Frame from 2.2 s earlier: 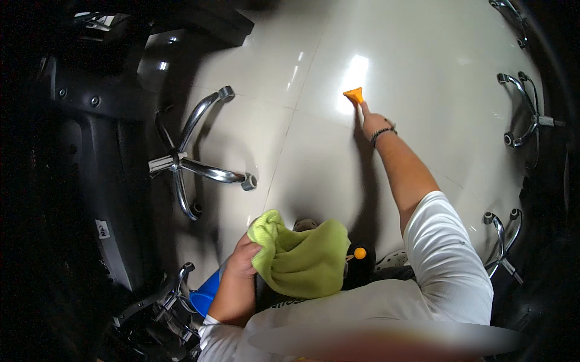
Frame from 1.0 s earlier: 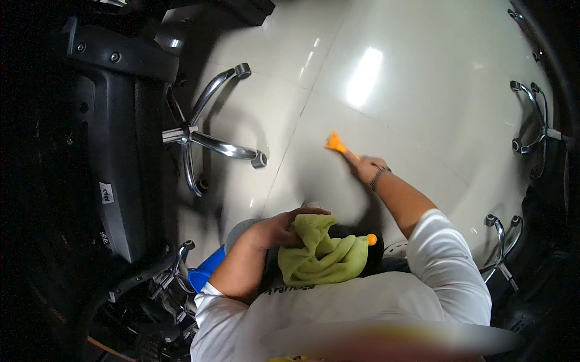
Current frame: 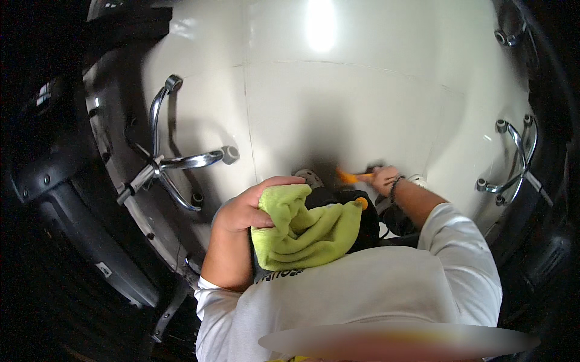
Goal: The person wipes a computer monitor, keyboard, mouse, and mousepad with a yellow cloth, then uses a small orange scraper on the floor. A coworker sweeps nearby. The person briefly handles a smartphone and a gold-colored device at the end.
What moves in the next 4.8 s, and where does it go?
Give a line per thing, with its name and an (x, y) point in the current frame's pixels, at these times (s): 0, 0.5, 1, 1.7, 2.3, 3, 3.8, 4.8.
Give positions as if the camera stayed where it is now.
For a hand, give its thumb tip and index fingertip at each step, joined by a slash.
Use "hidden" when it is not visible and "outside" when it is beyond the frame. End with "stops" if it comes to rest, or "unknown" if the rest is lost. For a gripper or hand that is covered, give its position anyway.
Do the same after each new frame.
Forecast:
small orange scraper: (351, 177) (371, 131) (459, 88) (462, 76) (449, 80) (437, 74) outside (268, 10)
yellow-green microfiber cloth: (299, 231) (318, 218) (312, 211) (313, 215) (316, 214) (336, 180) (261, 195) (249, 200)
left hand: (270, 228)/(297, 180) (289, 194)/(311, 159) (283, 184)/(300, 158) (277, 200)/(293, 167) (281, 201)/(302, 167) (344, 146)/(355, 126) (222, 179)/(236, 155) (209, 196)/(229, 168)
right hand: (370, 173)/(370, 175) (388, 155)/(384, 142) (456, 107)/(463, 98) (464, 87)/(462, 93) (440, 91)/(448, 85) (435, 96)/(444, 80) (358, 20)/(352, 3) (300, 28)/(289, 13)

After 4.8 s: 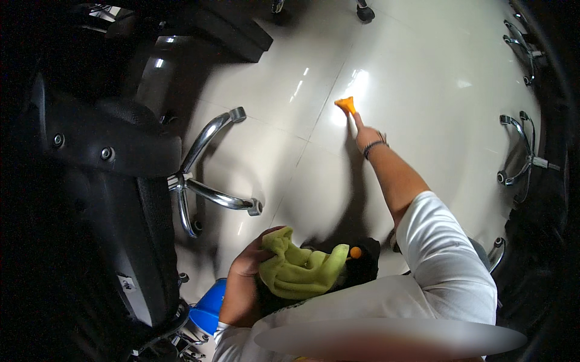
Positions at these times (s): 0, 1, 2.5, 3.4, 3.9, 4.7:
small orange scraper: (349, 107) (315, 120) (489, 284) hidden hidden hidden
yellow-green microfiber cloth: (300, 267) (301, 270) (361, 331) hidden hidden hidden
left hand: (272, 254)/(283, 233) (274, 262)/(286, 236) (346, 296)/(372, 288) unknown
right hand: (365, 137)/(362, 119) (326, 145)/(321, 127) (487, 287)/(484, 286) unknown

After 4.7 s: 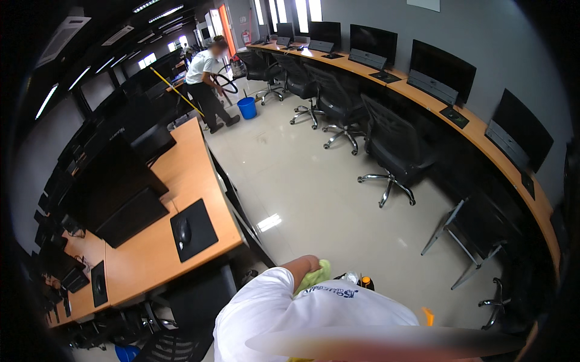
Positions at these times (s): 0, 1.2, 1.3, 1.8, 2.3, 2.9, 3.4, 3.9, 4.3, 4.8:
small orange scraper: (429, 317) (354, 146) (352, 141) (310, 108) (269, 92) (262, 94) hidden hidden hidden hidden
yellow-green microfiber cloth: (316, 275) (273, 182) (267, 170) (255, 164) (239, 141) (241, 124) (245, 113) (237, 112) (254, 86) (252, 74)
left hand: (322, 271)/(314, 268) (270, 176)/(265, 183) (268, 167)/(263, 175) (250, 162)/(246, 171) (235, 137)/(230, 143) (237, 121)/(234, 126) (239, 114)/(235, 119) (241, 110)/(237, 114) (248, 86)/(245, 86) (261, 73)/(260, 73)
right hand: (418, 319)/(418, 320) (355, 153)/(359, 153) (353, 146)/(359, 148) (310, 108)/(311, 108) (276, 89)/(273, 92) (263, 90)/(266, 92) (268, 70)/(270, 70) (285, 48)/(285, 46) (276, 45)/(276, 43) (272, 47)/(271, 45)

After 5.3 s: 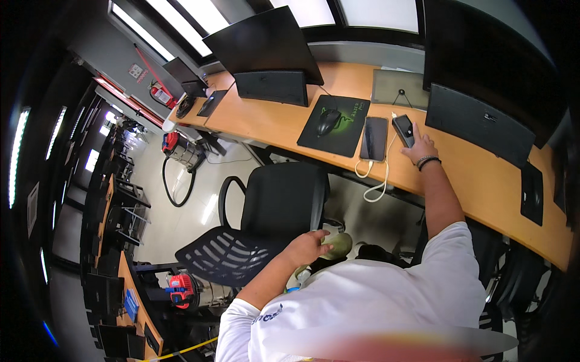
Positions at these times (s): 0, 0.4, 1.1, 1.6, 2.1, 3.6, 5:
yellow-green microfiber cloth: (336, 245) (340, 208) (336, 214) (325, 223) (248, 323) (218, 348) (172, 315)
dark gray power bank with white cable: (405, 130) (369, 140) (344, 183) (325, 189) (212, 305) (202, 332) (163, 297)
smartphone in a gold case: (373, 138) (373, 138) (370, 143) (379, 128) (247, 247) (234, 318) (165, 289)
left hand: (331, 247)/(327, 234) (348, 187)/(348, 184) (346, 186)/(350, 185) (332, 193)/(331, 189) (224, 310)/(218, 295) (203, 333)/(205, 325) (163, 298)/(167, 293)
right hand: (407, 152)/(416, 123) (375, 165)/(386, 129) (382, 156)/(354, 140) (380, 139)/(367, 113) (251, 254)/(233, 240) (227, 317)/(233, 317) (158, 288)/(165, 278)

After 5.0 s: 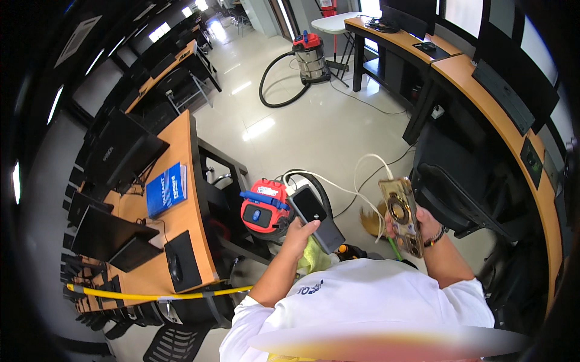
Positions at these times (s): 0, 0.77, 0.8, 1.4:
dark gray power bank with white cable: (316, 218) (360, 92) (360, 91) (309, 57)
smartphone in a gold case: (401, 215) (371, 106) (370, 105) (322, 66)
left hand: (318, 221)/(317, 212) (368, 97)/(379, 98) (367, 94)/(378, 95) (326, 61)/(333, 61)
right hand: (422, 211)/(391, 194) (375, 117)/(353, 118) (376, 116)/(353, 115) (332, 62)/(339, 51)

